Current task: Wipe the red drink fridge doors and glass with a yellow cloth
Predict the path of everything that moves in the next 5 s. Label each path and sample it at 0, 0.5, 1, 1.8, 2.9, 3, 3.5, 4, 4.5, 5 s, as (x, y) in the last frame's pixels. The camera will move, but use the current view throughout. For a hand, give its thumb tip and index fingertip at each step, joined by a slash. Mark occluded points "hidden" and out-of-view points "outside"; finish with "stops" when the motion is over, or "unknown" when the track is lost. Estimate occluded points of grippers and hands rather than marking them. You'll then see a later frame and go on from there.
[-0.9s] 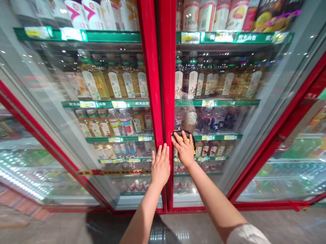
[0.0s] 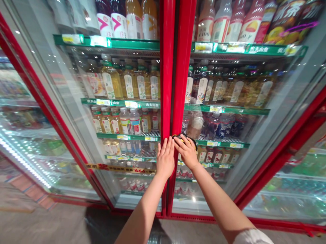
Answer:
yellow and black cleaning cloth: (185, 142) (186, 136) (187, 131) (184, 148) (187, 154) (189, 160) (190, 163) (188, 165) (195, 165) (205, 160)
left hand: (169, 156)/(173, 141) (169, 150)/(173, 135) (167, 146)/(174, 131) (168, 164)/(171, 149) (174, 171)/(177, 157) (174, 171)/(177, 157) (172, 171)/(178, 157) (173, 171)/(178, 158) (179, 169)/(183, 157) (192, 167)/(197, 155)
right hand: (179, 149)/(171, 144) (180, 143)/(172, 137) (181, 138)/(172, 134) (177, 157)/(170, 153) (181, 161)/(175, 155) (182, 167)/(175, 162) (183, 168)/(175, 164) (181, 170)/(173, 166) (191, 170)/(184, 164) (200, 165)/(196, 159)

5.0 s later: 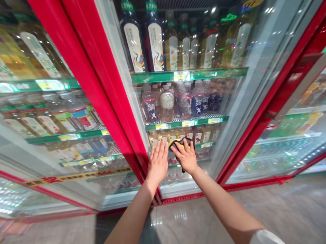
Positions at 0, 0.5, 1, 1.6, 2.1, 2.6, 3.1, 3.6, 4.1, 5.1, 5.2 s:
yellow and black cleaning cloth: (181, 146) (194, 145) (206, 145) (215, 142) (228, 134) (234, 137) (222, 133) (199, 146) (200, 152) (199, 142) (199, 149)
left hand: (166, 158)/(168, 143) (173, 155)/(177, 141) (185, 152)/(192, 139) (194, 153)/(200, 139) (202, 150)/(211, 138) (204, 148)/(213, 136) (193, 154)/(199, 140) (181, 160)/(185, 146) (176, 163)/(181, 149) (180, 157)/(181, 147) (180, 156)/(181, 147)
right hand: (178, 153)/(172, 147) (190, 153)/(185, 146) (201, 151)/(198, 142) (210, 147)/(208, 138) (220, 138)/(221, 129) (230, 138)/(236, 128) (213, 140)/(215, 130) (196, 153)/(190, 145) (195, 155)/(189, 147) (193, 147)/(192, 139) (194, 149)/(191, 143)

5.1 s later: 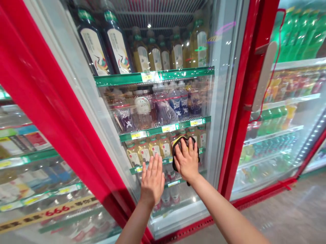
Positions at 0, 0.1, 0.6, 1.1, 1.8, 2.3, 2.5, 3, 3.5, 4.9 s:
yellow and black cleaning cloth: (184, 149) (185, 158) (191, 156) (198, 153) (219, 149) (207, 149) (207, 160) (192, 165) (180, 169) (151, 158)
left hand: (163, 172)/(161, 158) (164, 171)/(161, 158) (166, 166)/(163, 155) (177, 169)/(180, 158) (193, 167)/(195, 156) (182, 173)/(183, 161) (176, 177)/(177, 165) (168, 180)/(169, 168) (158, 185)/(157, 171) (132, 200)/(128, 191)
right hand: (179, 157)/(176, 147) (179, 160)/(175, 152) (186, 156)/(182, 150) (194, 157)/(190, 151) (217, 151)/(214, 144) (202, 152)/(199, 145) (204, 160)/(202, 154) (185, 166)/(180, 162) (174, 170)/(168, 166) (142, 163)/(136, 154)

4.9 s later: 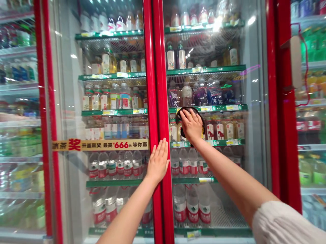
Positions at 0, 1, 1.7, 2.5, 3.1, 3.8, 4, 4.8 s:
yellow and black cleaning cloth: (190, 119) (180, 132) (179, 145) (176, 126) (175, 130) (181, 130) (180, 146) (196, 133)
left hand: (167, 159)/(168, 142) (168, 161)/(168, 144) (166, 165)/(166, 148) (164, 161)/(163, 143) (157, 166)/(158, 148) (165, 167)/(166, 149) (169, 164)/(169, 146) (164, 163)/(169, 149)
right hand: (182, 122)/(179, 113) (172, 137)/(164, 132) (173, 146)/(165, 142) (170, 132)/(161, 127) (170, 136)/(161, 132) (175, 136)/(170, 128) (171, 151)/(165, 144) (193, 141)/(187, 133)

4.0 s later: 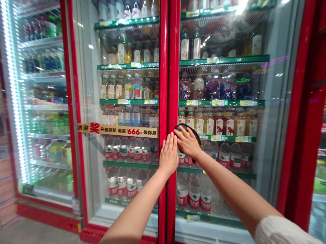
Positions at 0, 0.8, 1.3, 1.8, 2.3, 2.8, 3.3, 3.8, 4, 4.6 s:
yellow and black cleaning cloth: (187, 137) (204, 126) (211, 138) (220, 138) (230, 145) (242, 144) (247, 145) (254, 152) (268, 133) (275, 130)
left hand: (175, 152)/(176, 135) (170, 151)/(176, 138) (173, 152)/(178, 137) (194, 151)/(195, 130) (197, 153)/(194, 130) (217, 154)/(216, 131) (224, 156)/(229, 133) (221, 156)/(230, 133) (219, 153)/(230, 133) (223, 153)/(232, 132)
right hand: (178, 141)/(173, 134) (199, 133)/(194, 125) (207, 143)/(200, 139) (217, 141)/(210, 136) (227, 148)/(220, 142) (237, 146)/(231, 138) (244, 147)/(237, 140) (250, 155)/(242, 149) (260, 137)/(258, 128) (269, 133)/(268, 123)

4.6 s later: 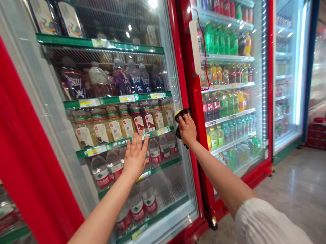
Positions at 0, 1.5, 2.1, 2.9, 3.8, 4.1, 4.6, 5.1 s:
yellow and black cleaning cloth: (182, 122) (162, 141) (139, 153) (142, 158) (133, 174) (127, 154) (115, 169) (98, 173)
left hand: (146, 160)/(148, 136) (129, 178)/(132, 156) (111, 186)/(107, 163) (108, 193)/(106, 170) (97, 208)/(94, 184) (86, 217)/(83, 191) (74, 231)/(72, 203) (74, 235)/(69, 206)
right hand: (180, 126)/(177, 117) (156, 146)/(152, 138) (136, 162)/(126, 155) (138, 167)/(130, 161) (129, 185)/(118, 181) (122, 163)/(117, 154) (107, 181)/(98, 173) (94, 186)/(77, 183)

